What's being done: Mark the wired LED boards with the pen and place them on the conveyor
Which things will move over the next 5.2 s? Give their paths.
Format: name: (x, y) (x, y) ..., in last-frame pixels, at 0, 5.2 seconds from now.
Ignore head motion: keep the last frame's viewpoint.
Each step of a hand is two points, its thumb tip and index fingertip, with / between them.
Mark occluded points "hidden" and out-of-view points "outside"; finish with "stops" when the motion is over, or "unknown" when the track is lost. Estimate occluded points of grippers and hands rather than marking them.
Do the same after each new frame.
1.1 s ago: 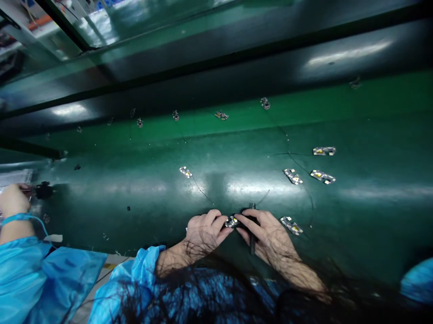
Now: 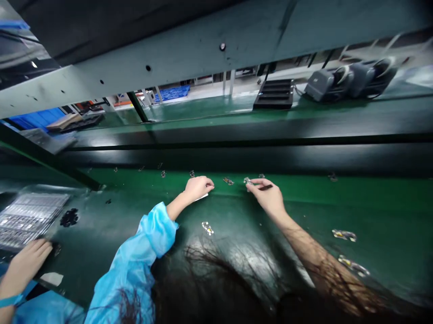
small wired LED board: (248, 182) (233, 187)
black pen-like tweezers: (264, 188) outside
white sticker sheet: (202, 196) outside
left hand: (213, 188)/(213, 189) (274, 303)/(273, 294)
right hand: (247, 182)/(249, 183) outside

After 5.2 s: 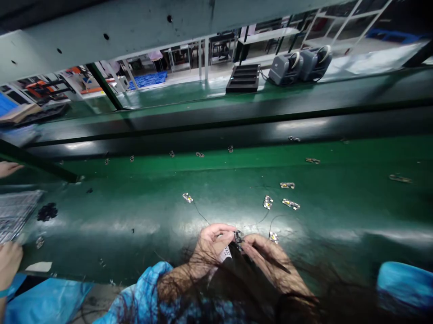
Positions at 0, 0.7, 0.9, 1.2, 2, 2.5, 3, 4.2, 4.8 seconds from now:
small wired LED board: (238, 238) (239, 243) (236, 240) (232, 237) (230, 230) stops
black pen-like tweezers: (266, 256) (274, 260) (267, 243) (252, 242) (250, 250) (259, 250) (272, 245) hidden (268, 240)
white sticker sheet: (225, 255) (220, 255) (215, 252) (214, 252) (230, 247) (232, 243) (232, 243) hidden (222, 256)
left hand: (234, 235)/(235, 232) (237, 248)/(229, 248) (231, 239)/(225, 246) (223, 238)/(222, 241) (224, 223)/(233, 227) (235, 239)/(238, 239) (235, 241)/(240, 244) unknown
right hand: (243, 247)/(244, 255) (248, 244)/(243, 245) (246, 240)/(244, 231) (236, 237)/(232, 229) (235, 244)/(233, 240) (241, 241)/(238, 239) (255, 246)/(261, 246) unknown

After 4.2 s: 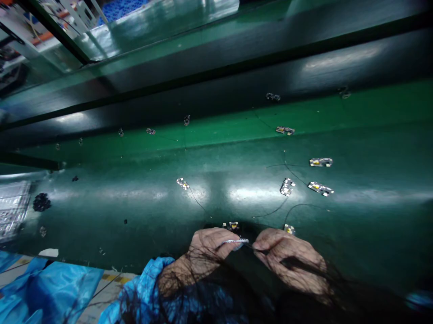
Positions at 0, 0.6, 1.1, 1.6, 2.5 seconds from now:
black pen-like tweezers: hidden (278, 239) (268, 240) stops
white sticker sheet: hidden (221, 248) (187, 239) stops

